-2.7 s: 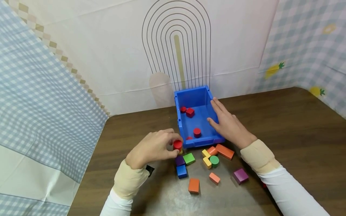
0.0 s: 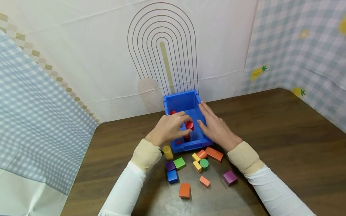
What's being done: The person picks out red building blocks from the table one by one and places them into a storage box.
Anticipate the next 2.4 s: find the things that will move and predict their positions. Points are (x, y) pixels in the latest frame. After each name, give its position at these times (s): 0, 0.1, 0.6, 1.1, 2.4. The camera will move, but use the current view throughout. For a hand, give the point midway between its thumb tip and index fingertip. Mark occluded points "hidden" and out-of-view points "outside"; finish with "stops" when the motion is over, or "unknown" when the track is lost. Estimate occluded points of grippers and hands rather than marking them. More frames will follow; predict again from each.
red cylinder block: (190, 126) (190, 125) (190, 122) (188, 119) (190, 111)
left hand: (193, 127) (193, 126) (193, 123) (192, 120) (192, 112)

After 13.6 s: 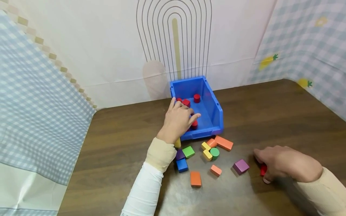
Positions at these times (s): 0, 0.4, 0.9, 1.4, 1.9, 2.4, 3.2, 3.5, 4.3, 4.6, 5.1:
red rectangular block: (264, 170) (264, 169) (265, 170) (268, 171) (268, 170) (268, 170) (265, 167) (260, 161) (245, 145) (241, 141) (228, 130)
left hand: (198, 116) (197, 114) (197, 114) (188, 108) (185, 104) (183, 102) (183, 102) stops

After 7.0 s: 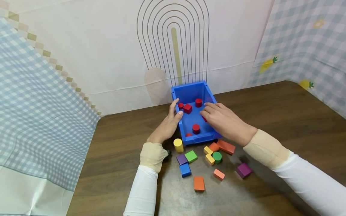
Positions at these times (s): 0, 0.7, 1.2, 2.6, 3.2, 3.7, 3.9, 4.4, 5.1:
red rectangular block: (205, 119) (200, 121) (202, 126) (203, 129) (203, 128) (204, 128) stops

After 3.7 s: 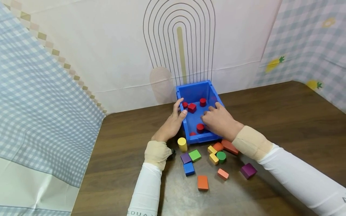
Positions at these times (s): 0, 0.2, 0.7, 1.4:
right hand: (205, 123) (204, 121) (207, 119) (214, 119)

